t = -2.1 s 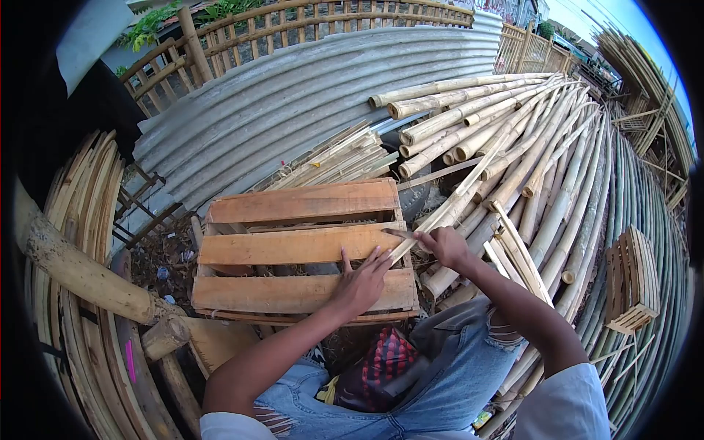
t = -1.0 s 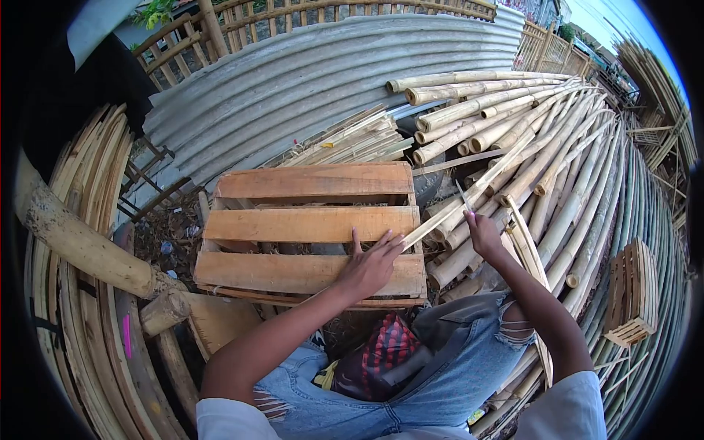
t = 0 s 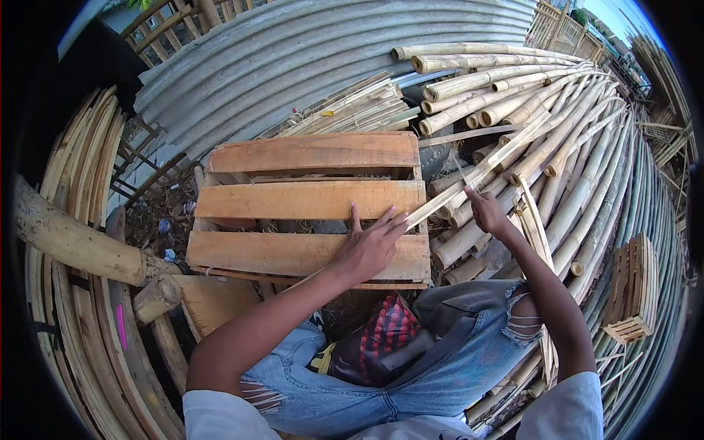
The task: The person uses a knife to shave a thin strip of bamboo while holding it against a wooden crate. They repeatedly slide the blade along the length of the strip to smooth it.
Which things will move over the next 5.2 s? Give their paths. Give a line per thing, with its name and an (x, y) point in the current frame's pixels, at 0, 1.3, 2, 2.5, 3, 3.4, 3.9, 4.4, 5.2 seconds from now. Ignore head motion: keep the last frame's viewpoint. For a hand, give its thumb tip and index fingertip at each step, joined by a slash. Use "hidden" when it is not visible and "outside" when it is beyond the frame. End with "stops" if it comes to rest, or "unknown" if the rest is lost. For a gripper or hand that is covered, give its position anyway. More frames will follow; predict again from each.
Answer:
knife with pink handle: (463, 179) (437, 206) (481, 173) (447, 196) (482, 170) (485, 169) (489, 171) (435, 195) (469, 169)
right hand: (466, 199)/(462, 201) (452, 214)/(454, 214) (477, 191)/(484, 196) (457, 201)/(469, 218) (480, 187)/(486, 196) (481, 182)/(492, 199) (486, 181)/(495, 202) (460, 196)/(462, 194) (468, 182)/(481, 201)

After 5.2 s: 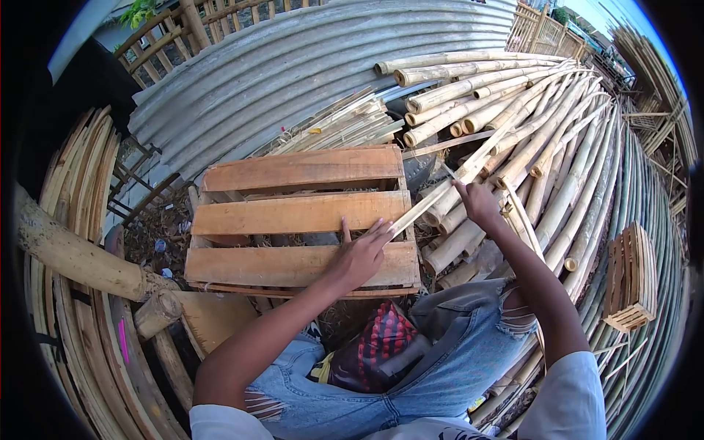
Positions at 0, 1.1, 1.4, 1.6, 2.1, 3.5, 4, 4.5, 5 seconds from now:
knife with pink handle: (452, 176) (416, 217) (422, 208) (460, 168) (457, 180) (465, 170) (422, 201) (459, 175) (440, 186)
right hand: (451, 188)/(465, 206) (430, 216)/(444, 225) (431, 210)/(444, 221) (459, 188)/(460, 183) (460, 188)/(470, 206) (462, 181)/(474, 198) (439, 194)/(454, 210) (453, 185)/(468, 204) (445, 193)/(463, 213)

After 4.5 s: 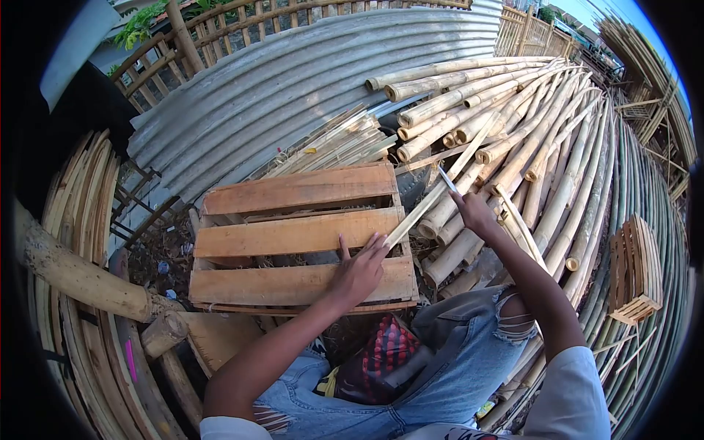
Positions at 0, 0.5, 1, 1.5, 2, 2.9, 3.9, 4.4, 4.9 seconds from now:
knife with pink handle: (452, 187) (434, 199) (458, 184) (444, 183) (426, 198) (441, 185) (446, 195) (412, 222) (420, 221)
right hand: (446, 198)/(463, 215) (439, 207)/(458, 224) (454, 198)/(467, 209) (443, 199)/(455, 210) (437, 198)/(451, 216) (442, 191)/(459, 210) (445, 208)/(453, 213) (421, 238)/(431, 240) (430, 234)/(441, 237)

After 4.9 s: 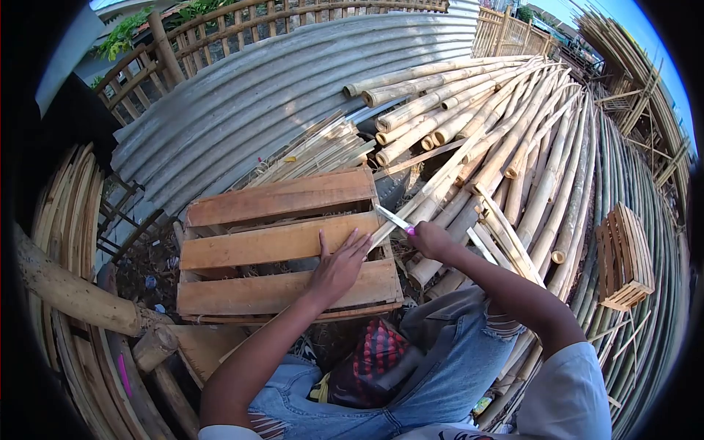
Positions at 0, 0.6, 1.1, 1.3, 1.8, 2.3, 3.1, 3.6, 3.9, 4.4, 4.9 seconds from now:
knife with pink handle: (400, 223) (388, 235) (430, 193) (405, 217) (399, 218) (405, 213) (420, 202) (435, 190) (440, 182) (417, 200) (417, 208)
right hand: (411, 236)/(422, 239) (401, 236)/(411, 241) (433, 209)/(439, 214) (418, 224)/(427, 229) (413, 220)/(423, 225) (421, 218)/(429, 225) (433, 212)/(438, 216) (437, 206)/(442, 211) (437, 202)/(445, 206) (421, 213)/(430, 218) (431, 212)/(437, 216)

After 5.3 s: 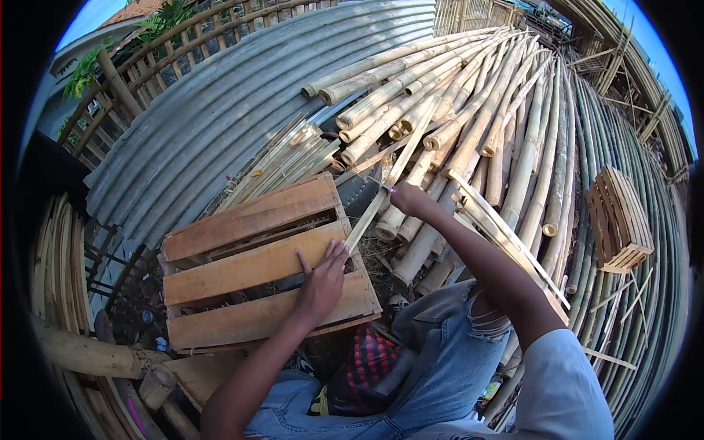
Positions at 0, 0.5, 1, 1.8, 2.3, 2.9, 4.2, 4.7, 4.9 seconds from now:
knife with pink handle: (385, 187) (394, 195) (384, 208) (395, 191) (388, 205) (402, 187) (390, 191) (384, 196) (439, 160)
thin bamboo strip: (372, 210) (378, 207) (378, 207) (377, 208) (375, 210) (376, 210) (379, 208) (380, 205) (386, 205)
right hand: (391, 201)/(400, 204) (406, 205)/(414, 209) (395, 213)/(404, 217) (404, 204)/(412, 209) (398, 210)/(407, 212) (404, 200)/(412, 202) (403, 198)/(411, 203) (405, 194)/(414, 199) (438, 178)/(446, 184)

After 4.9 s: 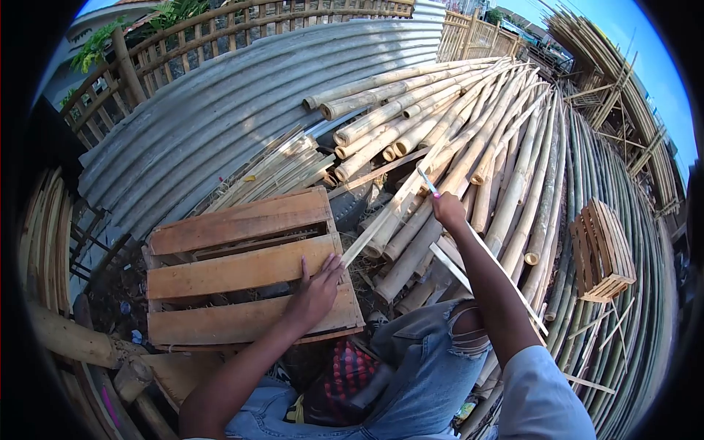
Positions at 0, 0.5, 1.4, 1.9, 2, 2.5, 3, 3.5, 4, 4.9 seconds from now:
knife with pink handle: (430, 185) (407, 190) (381, 205) (428, 194) (430, 189) (432, 178) (336, 262) (368, 226) (377, 215) (412, 211)
thin bamboo strip: (377, 223) (375, 222) (371, 219) (372, 221) (372, 220) (369, 227) (343, 249) stops
right hand: (428, 202)/(434, 208) (409, 205)/(416, 211) (395, 214)/(402, 217) (429, 204)/(436, 209) (433, 199)/(440, 204) (427, 189)/(437, 199) (347, 271)/(361, 273) (371, 246)/(378, 244) (380, 233)/(390, 234) (419, 225)/(424, 227)

